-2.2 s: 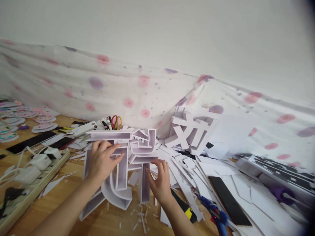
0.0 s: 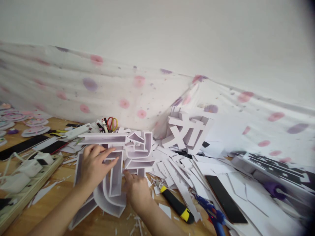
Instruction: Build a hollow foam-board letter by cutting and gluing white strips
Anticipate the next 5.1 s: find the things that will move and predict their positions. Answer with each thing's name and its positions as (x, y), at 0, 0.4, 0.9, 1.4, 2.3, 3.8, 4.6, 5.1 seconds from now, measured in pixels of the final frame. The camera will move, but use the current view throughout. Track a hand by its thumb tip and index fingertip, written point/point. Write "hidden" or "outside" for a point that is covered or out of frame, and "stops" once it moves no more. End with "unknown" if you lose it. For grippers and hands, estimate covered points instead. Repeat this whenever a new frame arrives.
hollow white foam-board character: (115, 170) (115, 171) (115, 170) (115, 171) (115, 171) (114, 171) (115, 181) (116, 181)
left hand: (116, 155)/(114, 149) (116, 155)/(115, 149) (116, 154)/(115, 149) (116, 154)/(115, 149) (117, 154)/(116, 149) (116, 153)/(115, 148) (118, 162)/(117, 157) (119, 162)/(117, 157)
right hand: (128, 180)/(124, 174) (133, 177)/(134, 177) (135, 176)/(134, 179) (134, 176)/(134, 178) (129, 181)/(128, 180) (135, 176)/(134, 175) (131, 177)/(131, 175) (131, 176)/(131, 175)

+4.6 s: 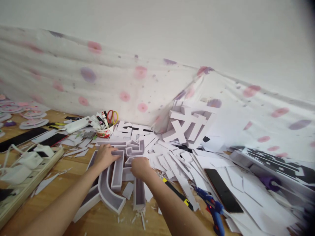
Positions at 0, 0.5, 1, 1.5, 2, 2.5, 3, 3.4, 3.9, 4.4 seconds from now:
hollow white foam-board character: (116, 173) (117, 173) (116, 173) (106, 169) (102, 171) (106, 173) (109, 175) stops
small white foam-board rectangle: (167, 205) (167, 205) (167, 205) (167, 205) (167, 205) (166, 206) (147, 172) (123, 170) (118, 173) (117, 172)
left hand: (119, 155)/(118, 150) (120, 155)/(118, 150) (119, 155)/(118, 150) (109, 150)/(107, 146) (106, 152)/(105, 147) (107, 153)/(105, 149) (109, 157)/(105, 153) stops
right hand: (132, 169)/(133, 167) (132, 169)/(133, 167) (131, 169)/(132, 168) (162, 161)/(160, 162) (164, 170)/(160, 172) (167, 217)/(164, 196) (151, 168)/(149, 164) (132, 169)/(131, 164) (127, 171)/(128, 168) (128, 169)/(121, 168)

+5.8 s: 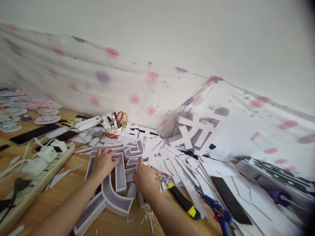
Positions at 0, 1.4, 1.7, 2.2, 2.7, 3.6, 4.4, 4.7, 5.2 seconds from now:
small white foam-board rectangle: (131, 172) (129, 177) (129, 177) (129, 178) (129, 177) (133, 168) (132, 170) (131, 158) (135, 165)
blue hot glue gun: (219, 210) (219, 210) (219, 210) (219, 210) (219, 210) (219, 210) (217, 202) (200, 181) (161, 173)
left hand: (118, 158)/(116, 153) (119, 157)/(116, 153) (119, 157)/(116, 153) (118, 157)/(115, 152) (118, 157)/(115, 152) (136, 162)/(132, 170) (133, 169)/(130, 174) (128, 156)/(124, 159) (130, 166)/(131, 167)
right hand: (139, 173)/(140, 159) (132, 175)/(131, 176) (132, 174)/(131, 175) (131, 176)/(130, 175) (131, 176)/(130, 175) (186, 196)/(181, 199) (212, 203)/(212, 208) (198, 182)/(188, 187) (159, 176)/(156, 186)

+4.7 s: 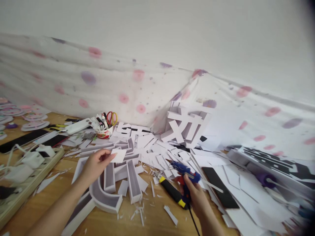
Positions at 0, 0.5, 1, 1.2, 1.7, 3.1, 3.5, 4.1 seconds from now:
small white foam-board rectangle: (118, 156) (122, 163) (122, 164) (122, 163) (122, 163) hidden hidden (115, 162)
blue hot glue gun: (186, 172) (147, 168) (141, 170) (141, 170) (142, 170) (153, 166) (146, 168) (145, 168)
left hand: (114, 155)/(111, 158) (117, 165)/(118, 165) stops
right hand: (183, 173)/(176, 179) (143, 171)/(143, 181) (137, 174)/(140, 182) (138, 173)/(140, 180) (138, 173)/(141, 178) (150, 170)/(147, 179) (144, 172)/(143, 183) (143, 172)/(145, 183)

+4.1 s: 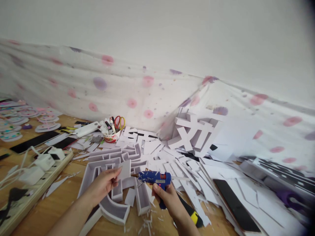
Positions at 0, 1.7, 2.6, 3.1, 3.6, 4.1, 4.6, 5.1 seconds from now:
small white foam-board rectangle: (124, 169) (127, 166) (128, 165) stops
blue hot glue gun: (156, 178) (161, 175) (159, 176) (156, 178) (153, 180) (149, 181) (150, 181) (153, 179)
right hand: (154, 183)/(155, 194) (157, 178)/(153, 184) (154, 180)/(155, 185) (151, 182)/(150, 179) (148, 185)/(145, 179) (146, 187)/(143, 180) (147, 187)/(144, 180) (150, 183)/(148, 178)

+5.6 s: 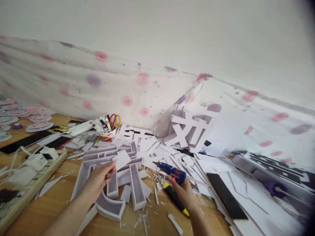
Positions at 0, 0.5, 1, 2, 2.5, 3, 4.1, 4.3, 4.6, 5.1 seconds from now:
small white foam-board rectangle: (122, 159) (120, 155) (122, 154) (115, 162) (64, 148) (118, 169) (124, 171) (123, 173) stops
blue hot glue gun: (172, 172) (203, 185) (203, 188) (210, 208) (203, 207) (191, 207) stops
left hand: (117, 162)/(115, 166) (118, 157)/(115, 157) (120, 156)/(117, 156) (110, 162)/(109, 162) (58, 148)/(57, 149) (112, 168)/(110, 170) (112, 172)/(117, 167) (114, 171)/(117, 167) (115, 175)/(118, 168) (115, 175)/(118, 169)
right hand: (167, 176)/(167, 177) (197, 188)/(197, 189) (196, 190)/(197, 198) (206, 209)/(207, 210) unknown

